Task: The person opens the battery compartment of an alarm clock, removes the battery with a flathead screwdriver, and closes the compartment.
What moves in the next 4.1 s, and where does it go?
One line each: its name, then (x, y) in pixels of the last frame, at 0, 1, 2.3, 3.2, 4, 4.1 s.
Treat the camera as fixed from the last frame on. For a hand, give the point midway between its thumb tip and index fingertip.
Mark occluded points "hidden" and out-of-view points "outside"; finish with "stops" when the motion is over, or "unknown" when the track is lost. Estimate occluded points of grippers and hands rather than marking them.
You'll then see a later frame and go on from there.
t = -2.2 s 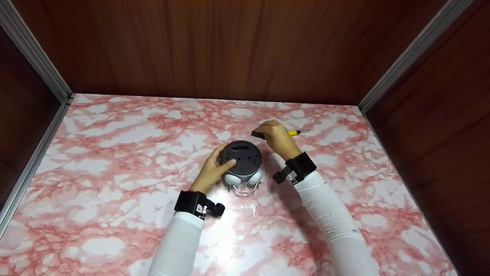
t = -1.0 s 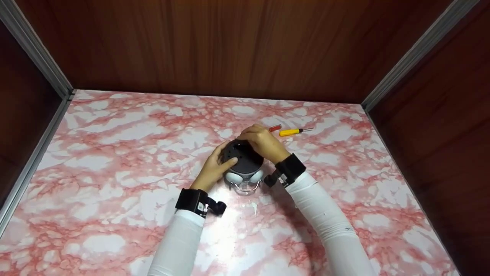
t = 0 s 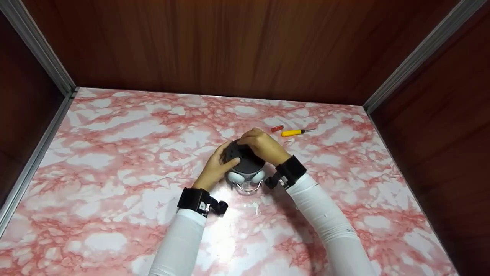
right hand: (246, 141) (246, 142) (245, 149) (259, 150) (262, 156) (262, 157)

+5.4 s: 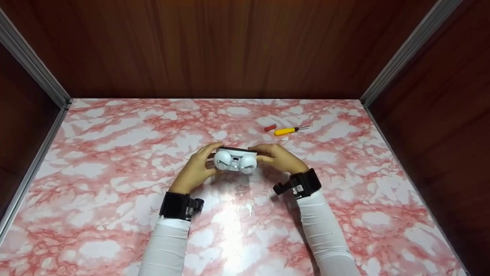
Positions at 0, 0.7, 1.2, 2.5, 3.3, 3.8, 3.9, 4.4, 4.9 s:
left hand: (226, 155) (223, 148) stops

